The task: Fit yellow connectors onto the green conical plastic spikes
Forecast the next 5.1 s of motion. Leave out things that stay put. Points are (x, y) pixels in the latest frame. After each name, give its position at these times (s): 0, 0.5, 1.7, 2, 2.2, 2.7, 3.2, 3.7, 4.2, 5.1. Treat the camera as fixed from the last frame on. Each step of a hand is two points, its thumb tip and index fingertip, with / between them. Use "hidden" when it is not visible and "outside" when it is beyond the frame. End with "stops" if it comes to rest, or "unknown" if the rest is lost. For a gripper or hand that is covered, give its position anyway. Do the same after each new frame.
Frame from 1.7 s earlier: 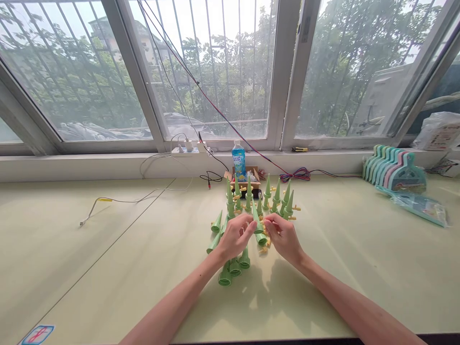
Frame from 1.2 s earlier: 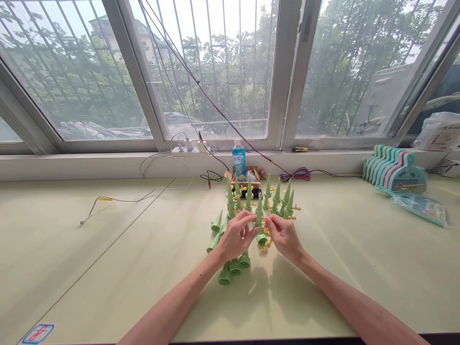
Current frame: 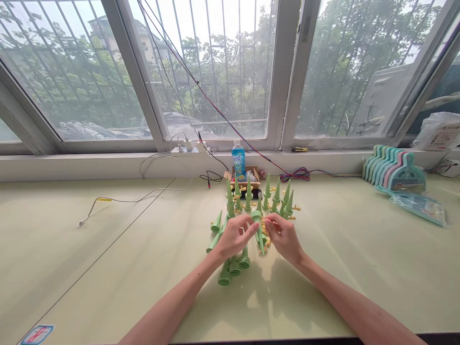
left hand: (259, 224)/(254, 231) (259, 230)/(263, 222) (257, 221)/(257, 228) (259, 225)/(261, 226) (259, 228)/(263, 225) (257, 223)/(256, 217) (258, 223)/(255, 232) (261, 228)/(257, 228) (259, 230)/(263, 222) (257, 218)/(255, 231)
right hand: (266, 220)/(266, 228) (266, 220)/(270, 234) (265, 222)/(266, 231) (265, 222)/(269, 233) (266, 221)/(273, 235) (268, 217)/(269, 228) (266, 220)/(267, 230) (266, 218)/(271, 233) (266, 219)/(272, 235) (266, 221)/(265, 230)

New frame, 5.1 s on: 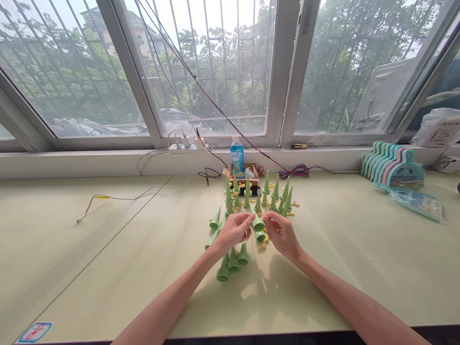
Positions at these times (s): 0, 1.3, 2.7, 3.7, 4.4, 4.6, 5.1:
green conical plastic spike: (257, 222) (261, 225) (255, 220) (254, 226) (253, 222) (250, 217) (242, 213)
yellow plastic connector: (262, 218) hidden (260, 222) (257, 228) (257, 225) (257, 219) (258, 218)
left hand: (256, 215)/(253, 228) (257, 228)/(265, 221) (257, 221)/(255, 230) (256, 227)/(257, 238) (255, 224)/(251, 236) (252, 218)/(248, 226) (244, 216)/(240, 223)
right hand: (265, 218)/(264, 227) (263, 217)/(271, 231) (261, 222)/(268, 234) (255, 233)/(266, 242) (256, 228)/(263, 239) (259, 220)/(260, 222) (260, 219)/(261, 222)

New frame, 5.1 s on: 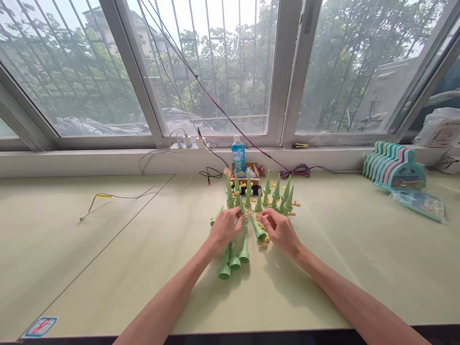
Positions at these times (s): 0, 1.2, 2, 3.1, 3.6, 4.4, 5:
green conical plastic spike: (243, 212) (251, 237) stops
left hand: (245, 215)/(242, 222) (249, 227)/(251, 226) (235, 227)/(251, 215) (242, 225)/(261, 216) (245, 228)/(268, 222) (259, 221)/(261, 223) (256, 221)/(259, 225)

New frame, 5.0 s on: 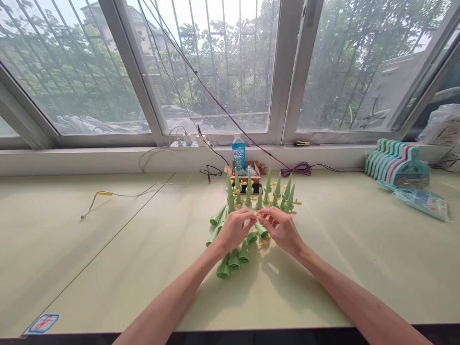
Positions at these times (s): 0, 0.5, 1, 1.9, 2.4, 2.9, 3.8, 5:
green conical plastic spike: (251, 237) (251, 237) (252, 236) (250, 214) (249, 216) (250, 218) (251, 214) (253, 213)
left hand: (256, 220)/(259, 223) (258, 221)/(251, 233) (256, 222)/(248, 235) (249, 210)/(252, 207) (250, 212)/(254, 209) (255, 216)/(258, 208) (257, 221)/(261, 210) (257, 225)/(263, 213)
right hand: (261, 218)/(258, 215) (264, 214)/(262, 216) (264, 215)/(262, 216) (266, 213)/(263, 215) (267, 213)/(264, 214) (264, 216)/(262, 215) (263, 216)/(260, 216) (263, 216)/(268, 227)

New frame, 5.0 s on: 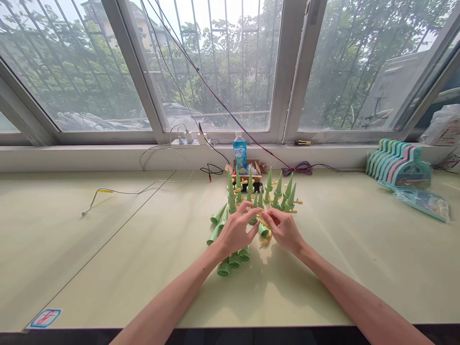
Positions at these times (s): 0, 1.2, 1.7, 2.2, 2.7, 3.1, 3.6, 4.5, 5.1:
right hand: (263, 214)/(268, 226) (265, 212)/(268, 225) (265, 213)/(269, 226) (263, 215)/(266, 225) (263, 217)/(262, 220) (262, 216)/(261, 218) (263, 214)/(263, 219) (262, 217)/(262, 219) (263, 216)/(264, 226)

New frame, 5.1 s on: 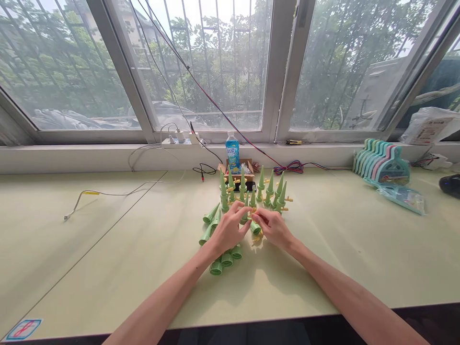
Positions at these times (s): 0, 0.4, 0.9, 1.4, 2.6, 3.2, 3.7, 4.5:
green conical plastic spike: (244, 212) (244, 212) (244, 212) (245, 211) (245, 212) (246, 214) (243, 208) (233, 199)
yellow plastic connector: (252, 213) (251, 212) (252, 213) (251, 212) (251, 212) (252, 212) (249, 209) (239, 203)
left hand: (250, 220)/(254, 211) (251, 220)/(254, 211) (251, 220)/(252, 213) (251, 221)/(252, 214) (251, 221)/(253, 212) (248, 222)/(253, 208) (247, 216)/(250, 205) (231, 212)/(241, 207)
right hand: (254, 215)/(256, 224) (254, 216)/(255, 220) (255, 216)/(256, 223) (255, 215)/(256, 223) (254, 214)/(257, 224) (249, 223)/(253, 223) (254, 215)/(254, 216) (256, 212)/(256, 218)

